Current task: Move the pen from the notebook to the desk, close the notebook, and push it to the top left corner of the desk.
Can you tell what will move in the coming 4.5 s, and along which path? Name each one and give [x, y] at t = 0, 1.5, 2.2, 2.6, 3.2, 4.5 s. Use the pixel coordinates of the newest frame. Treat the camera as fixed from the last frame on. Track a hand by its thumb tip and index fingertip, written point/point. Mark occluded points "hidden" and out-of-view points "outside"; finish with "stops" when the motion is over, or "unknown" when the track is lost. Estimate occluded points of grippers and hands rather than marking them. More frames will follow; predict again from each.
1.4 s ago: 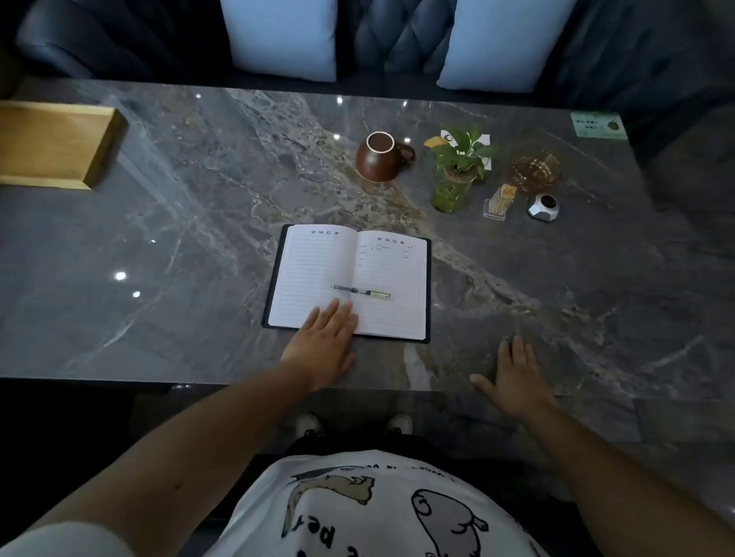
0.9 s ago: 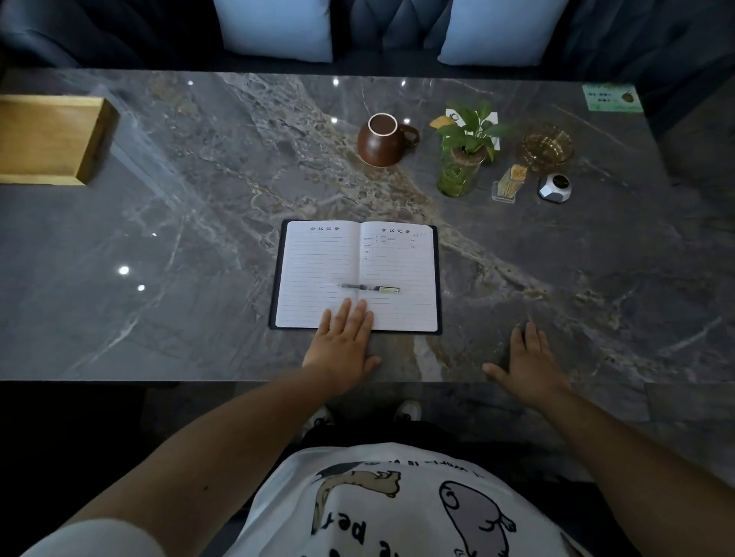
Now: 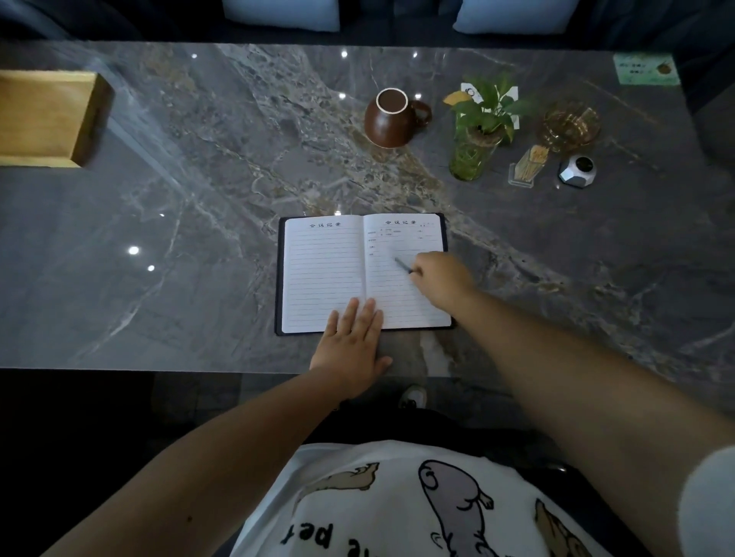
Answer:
pen with clear cap: [407, 266] [514, 273] [514, 273] [514, 273] [514, 273] [510, 282]
black notebook with gold lettering: [363, 273] [363, 273] [364, 279] [391, 275] [418, 274] [409, 278]
left hand: [390, 353]/[378, 307] [376, 337]/[367, 306] [281, 272]/[280, 289] [330, 253]/[336, 250] [446, 269]/[410, 262] [462, 274]/[415, 271]
right hand: [417, 270]/[420, 278] [432, 312]/[431, 269] [433, 312]/[431, 270] [462, 313]/[469, 266] [466, 317]/[469, 269] [507, 280]/[521, 279]

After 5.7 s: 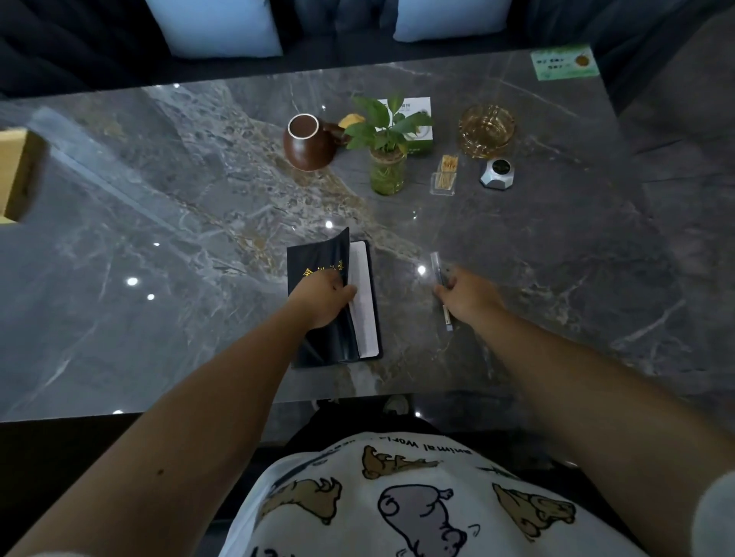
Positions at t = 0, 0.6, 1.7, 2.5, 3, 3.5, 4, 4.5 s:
pen with clear cap: [442, 292] [415, 283] [331, 277] [290, 310] [292, 309] [292, 309] hidden hidden
black notebook with gold lettering: [331, 301] [313, 299] [291, 310] [288, 310] [281, 308] [295, 300] [328, 298] [331, 303]
left hand: [352, 285]/[338, 297] [269, 291]/[276, 298] [207, 314]/[219, 320] [212, 319]/[218, 319] [206, 308]/[212, 304] [238, 287]/[246, 285] [357, 284]/[326, 267] [378, 313]/[344, 280]
right hand: [435, 285]/[450, 289] [408, 280]/[414, 288] [322, 273]/[325, 284] [278, 307]/[295, 321] [356, 311]/[369, 295] [391, 330]/[405, 264] [395, 334]/[404, 265] [398, 334]/[404, 264]

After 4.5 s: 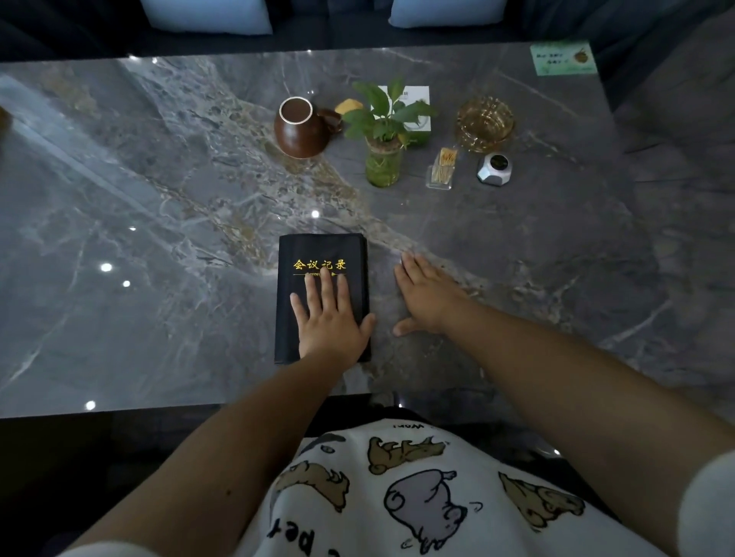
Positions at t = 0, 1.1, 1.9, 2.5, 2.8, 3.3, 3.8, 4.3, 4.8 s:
black notebook with gold lettering: [323, 297] [314, 298] [286, 296] [174, 291] [106, 289] outside outside outside outside
left hand: [371, 309]/[336, 274] [363, 343]/[327, 309] [341, 342]/[302, 306] [238, 335]/[198, 301] [180, 330]/[139, 299] [85, 331]/[45, 307] outside outside outside
right hand: [391, 330]/[399, 259] [363, 304]/[355, 248] [338, 304]/[333, 246] [237, 295]/[236, 239] [178, 292]/[177, 236] [84, 290]/[84, 236] outside outside outside

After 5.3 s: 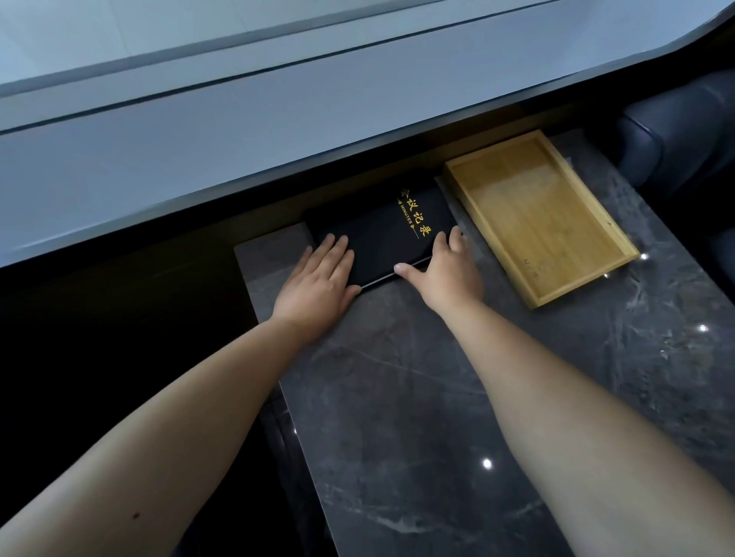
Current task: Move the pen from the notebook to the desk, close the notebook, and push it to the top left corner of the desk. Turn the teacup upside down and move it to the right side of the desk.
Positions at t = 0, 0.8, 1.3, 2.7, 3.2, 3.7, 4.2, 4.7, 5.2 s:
black notebook with gold lettering: [381, 233] [382, 232] [407, 225] [407, 225] [407, 225] [407, 225] [407, 225] [407, 225] hidden
left hand: [355, 284]/[344, 250] [357, 284]/[345, 247] [431, 342]/[424, 284] outside outside outside outside outside outside
right hand: [399, 262]/[446, 229] [404, 264]/[449, 231] [487, 341]/[514, 299] outside outside outside outside outside outside

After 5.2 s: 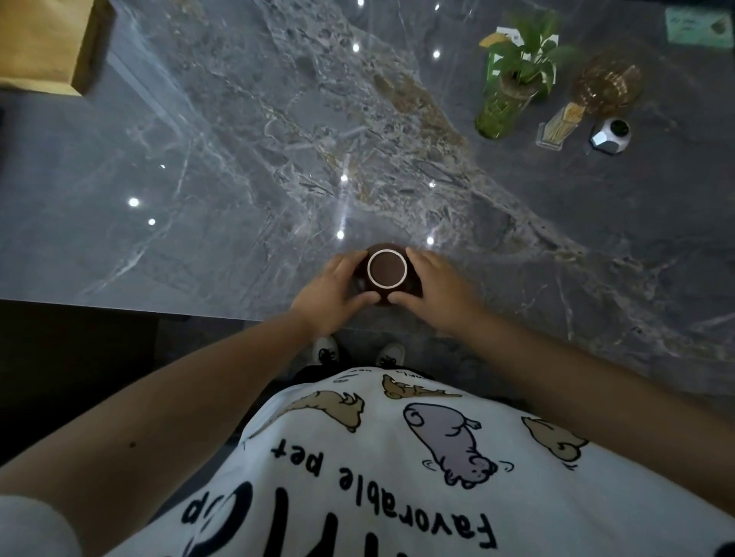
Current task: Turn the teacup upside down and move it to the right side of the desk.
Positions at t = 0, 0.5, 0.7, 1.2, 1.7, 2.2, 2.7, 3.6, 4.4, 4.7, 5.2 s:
brown teacup with white interior: [387, 273] [387, 273] [389, 269] [385, 278] [385, 273] [385, 273] [386, 273] [432, 270] [625, 282] [667, 284] [724, 289]
left hand: [376, 293]/[365, 252] [369, 240]/[364, 276] [371, 253]/[361, 271] [368, 308]/[357, 253] [368, 307]/[358, 250] [355, 265]/[354, 244] [351, 265]/[362, 263] [400, 264]/[409, 258] [597, 275]/[596, 267] [640, 278]/[632, 271] [696, 283]/[681, 275]
right hand: [389, 295]/[409, 247] [412, 246]/[415, 262] [415, 261]/[422, 263] [407, 304]/[403, 259] [405, 300]/[405, 254] [427, 264]/[437, 258] [428, 273]/[418, 270] [473, 267]/[467, 268] [663, 276]/[657, 280] [705, 280]/[696, 283] outside

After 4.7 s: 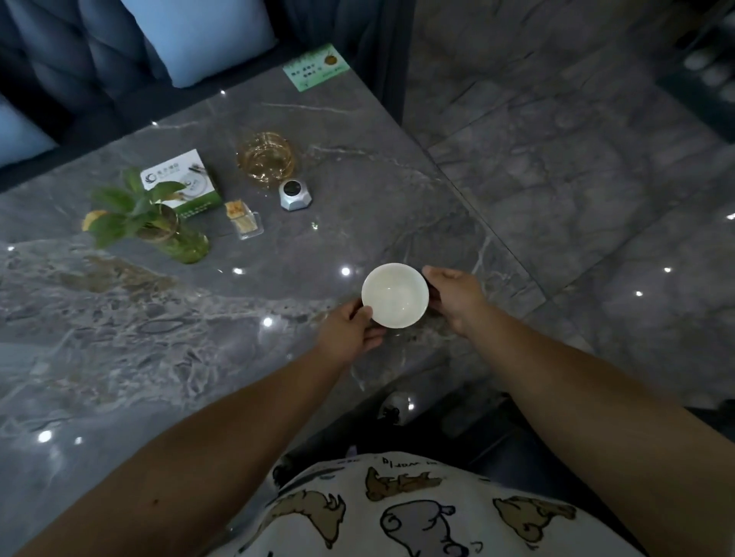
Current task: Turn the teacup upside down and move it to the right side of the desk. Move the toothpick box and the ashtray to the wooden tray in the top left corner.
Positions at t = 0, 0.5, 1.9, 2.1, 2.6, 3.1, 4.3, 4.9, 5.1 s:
brown teacup with white interior: [395, 295] [442, 265] [466, 244] [466, 244] [466, 244] [466, 244] [466, 244] hidden hidden
clear toothpick box: [242, 219] [242, 219] [242, 219] [242, 219] [242, 219] [242, 219] [267, 266] [189, 302] [129, 358]
small faceted silver device with black top: [295, 194] [295, 194] [295, 194] [295, 194] [295, 194] [295, 194] [312, 243] [272, 265] [221, 296]
left hand: [368, 309]/[370, 299] [417, 277]/[414, 270] [412, 264]/[403, 266] [369, 285]/[361, 271] [271, 305]/[244, 277] [249, 273]/[221, 240] [274, 271]/[256, 255] [199, 307]/[176, 296] [142, 358]/[117, 352]
right hand: [422, 270]/[418, 276] [464, 239]/[465, 245] [503, 207]/[499, 227] [475, 223]/[487, 223] [326, 274]/[338, 233] [294, 254]/[303, 213] [317, 253]/[308, 223] [276, 279]/[261, 245] [227, 313]/[205, 281]

